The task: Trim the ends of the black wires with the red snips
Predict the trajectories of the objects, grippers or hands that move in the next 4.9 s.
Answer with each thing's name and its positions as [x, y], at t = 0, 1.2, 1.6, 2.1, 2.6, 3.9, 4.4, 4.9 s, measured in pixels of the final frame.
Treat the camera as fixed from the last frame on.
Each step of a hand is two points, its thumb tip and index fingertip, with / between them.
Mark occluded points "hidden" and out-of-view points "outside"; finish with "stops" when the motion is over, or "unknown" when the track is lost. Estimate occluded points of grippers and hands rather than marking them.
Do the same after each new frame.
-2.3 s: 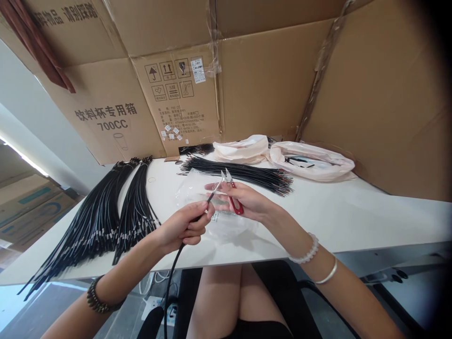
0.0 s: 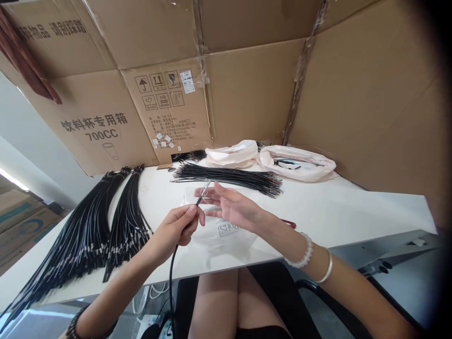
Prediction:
black wire with stripped end: [176, 249] [197, 241] [198, 250] [192, 247] [203, 233] [193, 215] [174, 197] [166, 194]
clear plastic RoHS bag: [220, 228] [220, 228] [220, 228] [220, 228] [220, 228] [218, 215] [213, 207] [208, 198]
left hand: [201, 202]/[200, 222] [197, 238]/[201, 262] [194, 249]/[196, 266] [187, 246]/[193, 262] [195, 239]/[203, 229] [179, 220]/[186, 218] [170, 201]/[168, 200] [160, 200]/[157, 201]
right hand: [212, 181]/[196, 194] [216, 217]/[203, 230] [203, 245]/[213, 251] [212, 212]/[208, 214] [205, 268]/[222, 229] [245, 223]/[228, 195] unknown

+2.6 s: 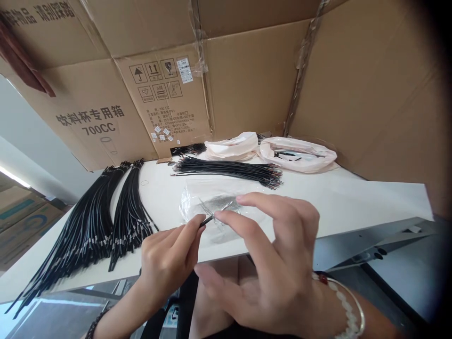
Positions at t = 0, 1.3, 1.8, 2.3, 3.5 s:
black wire with stripped end: [203, 223] [193, 207] [174, 190] [166, 187] [100, 204]
clear plastic RoHS bag: [222, 207] [218, 206] [213, 198] [208, 190] [197, 216]
left hand: [196, 229]/[203, 219] [180, 212]/[186, 210] [170, 193]/[168, 193] [160, 193]/[157, 194] [89, 223]/[126, 215]
right hand: [206, 254]/[222, 217] [245, 214]/[227, 187] unknown

